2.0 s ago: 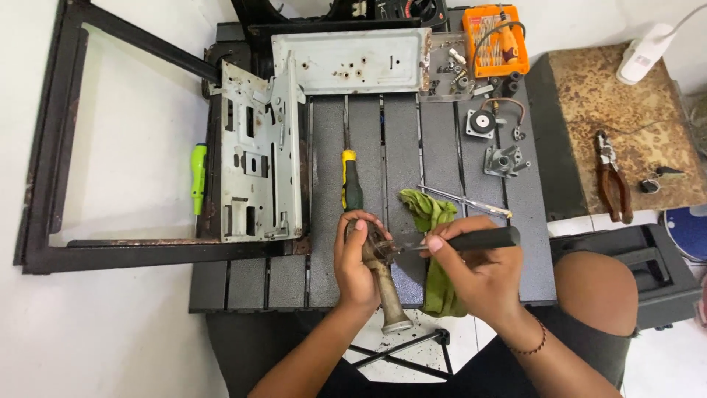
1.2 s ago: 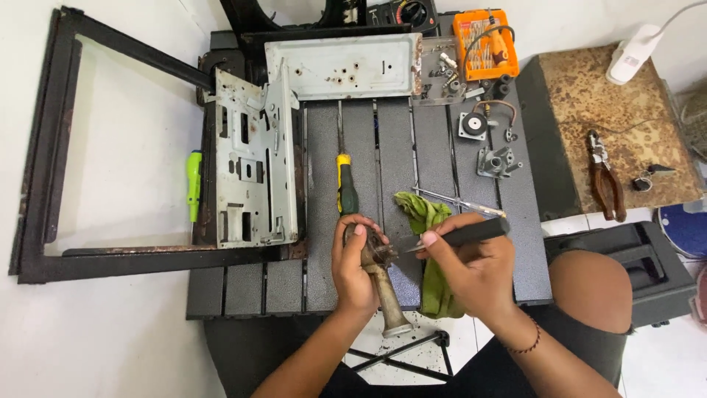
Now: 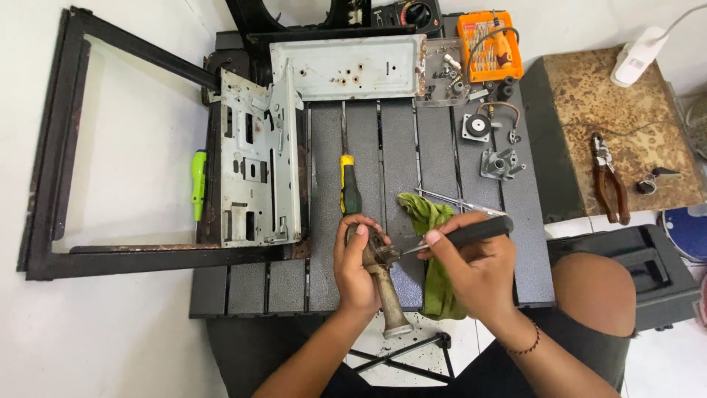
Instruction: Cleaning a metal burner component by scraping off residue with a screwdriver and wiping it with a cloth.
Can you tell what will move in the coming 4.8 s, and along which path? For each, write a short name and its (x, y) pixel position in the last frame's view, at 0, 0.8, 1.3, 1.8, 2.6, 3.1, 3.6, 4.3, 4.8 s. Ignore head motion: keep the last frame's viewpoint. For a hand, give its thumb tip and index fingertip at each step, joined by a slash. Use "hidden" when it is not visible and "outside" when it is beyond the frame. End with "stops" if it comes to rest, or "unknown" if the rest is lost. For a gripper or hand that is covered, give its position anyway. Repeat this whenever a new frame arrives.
metal burner with tube: (381, 273) (378, 274) (376, 274) (374, 261) (372, 271) (375, 275) stops
black-handled screwdriver: (460, 237) (447, 252) (445, 256) (499, 221) (467, 257) (461, 259) (468, 246) (465, 248) (454, 259)
left hand: (362, 225)/(368, 225) (362, 229)/(367, 227) (360, 228)/(366, 227) (362, 230)/(371, 213) (361, 237)/(368, 235) (366, 240)/(372, 236) stops
right hand: (432, 233)/(441, 236) (415, 255)/(423, 249) (412, 260)/(418, 252) (483, 221)/(486, 212) (433, 259)/(443, 253) (424, 263)/(433, 253) (438, 251)/(447, 246) (433, 253)/(443, 248) (422, 267)/(431, 257)

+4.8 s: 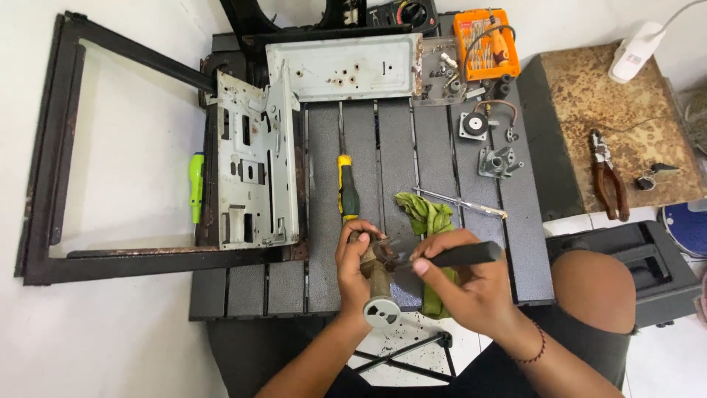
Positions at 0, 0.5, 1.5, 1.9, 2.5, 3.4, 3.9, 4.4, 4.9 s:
metal burner with tube: (378, 274) (374, 273) (372, 270) (370, 267) (366, 262) (358, 259) (362, 260) (361, 258) (366, 263)
black-handled screwdriver: (451, 258) (450, 260) (449, 270) (456, 267) (491, 233) (463, 261) (464, 261) (455, 269) (471, 264)
right hand: (419, 266)/(428, 256) (417, 265)/(426, 257) (415, 274)/(421, 269) (424, 272)/(431, 265) (461, 247)/(471, 226) (439, 267)/(447, 258) (438, 266)/(442, 262) (428, 277)/(430, 269) (444, 269)/(451, 262)

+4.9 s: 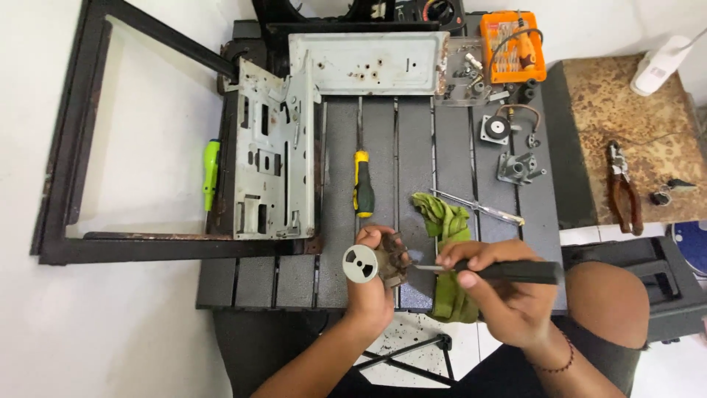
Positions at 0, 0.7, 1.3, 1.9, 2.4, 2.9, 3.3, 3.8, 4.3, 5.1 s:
metal burner with tube: (379, 262) (380, 265) (385, 266) (390, 271) (386, 265) (388, 265) (389, 267) (375, 244) (378, 244) (397, 231)
black-handled screwdriver: (495, 271) (485, 266) (505, 251) (489, 247) (514, 242) (482, 254) (482, 258) (519, 255) (522, 208) (528, 275)
left hand: (379, 236)/(386, 238) (379, 239)/(385, 238) (383, 236)/(388, 239) (387, 237)/(394, 240) (383, 237)/(389, 238) (384, 236)/(391, 239) (386, 236)/(392, 240) (362, 226)/(402, 231) (359, 257)/(390, 222) (401, 250)/(410, 252)
right hand: (466, 274)/(474, 268) (454, 272)/(462, 264) (478, 252)/(485, 250) (466, 245)/(474, 243) (486, 241)/(491, 237) (457, 257)/(463, 253) (456, 261)/(460, 255) (491, 257)/(497, 240) (505, 211)/(516, 200) (476, 270)/(500, 263)

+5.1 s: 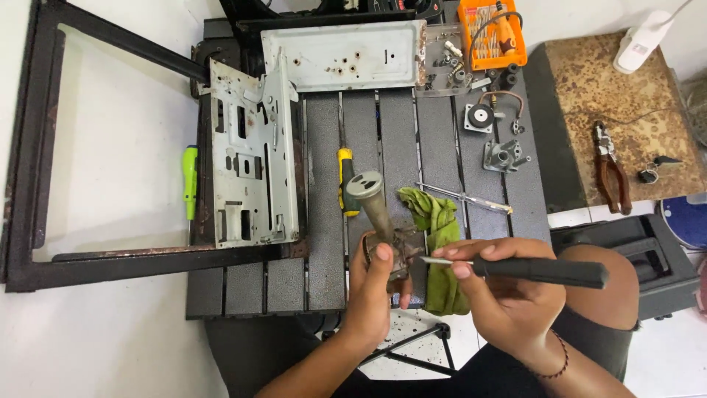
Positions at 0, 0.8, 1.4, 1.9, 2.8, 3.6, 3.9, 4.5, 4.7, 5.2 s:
metal burner with tube: (382, 229) (387, 231) (390, 231) (392, 234) (389, 234) (392, 235) (396, 237) (332, 229) (336, 232) (352, 233)
black-handled screwdriver: (514, 269) (537, 288) (547, 291) (583, 275) (550, 257) (545, 265) (551, 266) (418, 241) (387, 237) (389, 226)
green cloth: (441, 238) (441, 238) (441, 238) (441, 238) (441, 238) (441, 238) (441, 238) (441, 238) (441, 238) (421, 279)
left hand: (387, 248)/(398, 249) (396, 251)/(396, 253) (400, 252)/(397, 253) (407, 261)/(397, 249) (404, 260)/(394, 250) (405, 260)/(395, 248) (411, 265)/(400, 245) (341, 236)/(347, 213) (336, 244)/(365, 220) (352, 240)/(374, 219)
right hand: (462, 265)/(485, 257) (451, 267)/(478, 260) (449, 266)/(473, 254) (481, 244)/(511, 241) (477, 245)/(500, 236) (465, 250)/(489, 240) (459, 248)/(483, 237) (409, 246)/(412, 214) (399, 252)/(399, 217) (429, 224)/(432, 200)

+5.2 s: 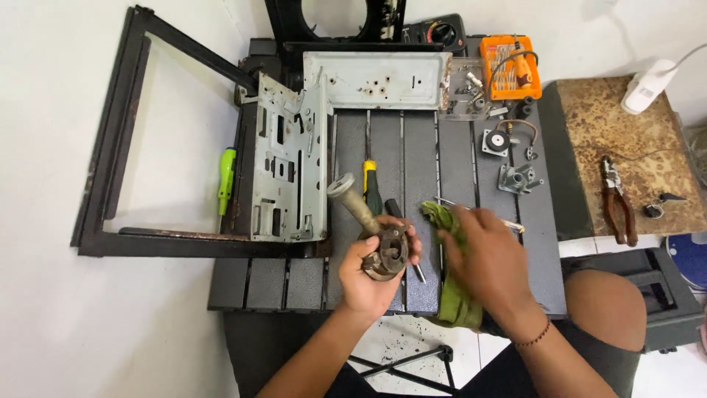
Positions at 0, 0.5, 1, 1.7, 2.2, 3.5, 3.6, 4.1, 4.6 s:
metal burner with tube: (376, 235) (397, 246) (409, 254) (409, 251) (405, 249) (412, 239) (419, 240) (392, 236) (389, 247)
green cloth: (453, 265) (446, 258) (463, 252) (472, 289) (483, 291) (442, 261) (451, 260) (446, 261) (434, 291)
left hand: (375, 242)/(396, 224) (396, 249)/(419, 243) (408, 266)/(429, 251) (404, 257)/(422, 249) (402, 255)/(422, 247) (408, 251)/(407, 254) (413, 253)/(412, 249) (384, 237)/(397, 243) (392, 263)/(404, 243)
right hand: (445, 235)/(449, 212) (439, 246)/(427, 246) (439, 256)/(454, 283) (443, 253)/(427, 241) (443, 266)/(434, 249) (436, 275)/(435, 259) (440, 273)/(438, 263) (452, 275)/(425, 261) (417, 282)/(411, 268)

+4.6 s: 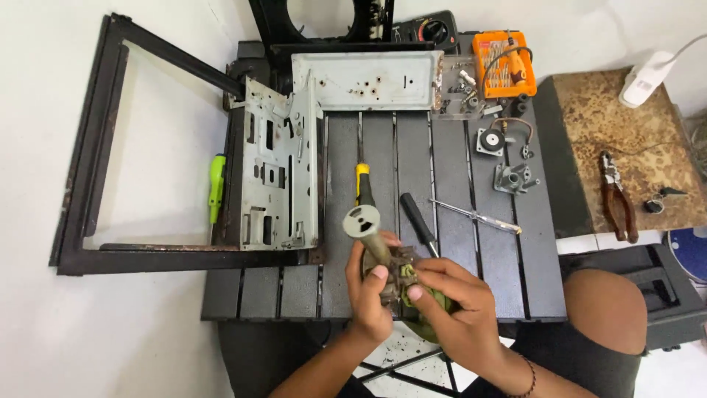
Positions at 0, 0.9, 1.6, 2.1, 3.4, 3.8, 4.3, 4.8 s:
metal burner with tube: (381, 255) (369, 240) (378, 244) (371, 240) (378, 245) (384, 244) (389, 241) (393, 246)
black-handled screwdriver: (422, 229) (422, 229) (422, 229) (422, 229) (486, 236) (475, 250) (483, 234) (494, 226)
green cloth: (425, 303) (583, 269) (506, 304) (492, 305) (519, 249) stops
clear thin tester screwdriver: (477, 216) (477, 216) (477, 216) (483, 209) (482, 202) stops
left hand: (384, 272)/(397, 250) (362, 247)/(391, 240) (373, 250)/(399, 246) (368, 246)/(393, 239) (389, 259)/(387, 237) (396, 260)/(388, 227) (400, 257)/(399, 241) (405, 259)/(395, 224)
right hand: (411, 290)/(404, 276) (670, 168)/(685, 184) (482, 274)/(502, 271) (479, 289)/(477, 262) (443, 250)/(469, 230) (432, 255)/(459, 245) (439, 242)/(469, 233) (451, 234)/(472, 229)

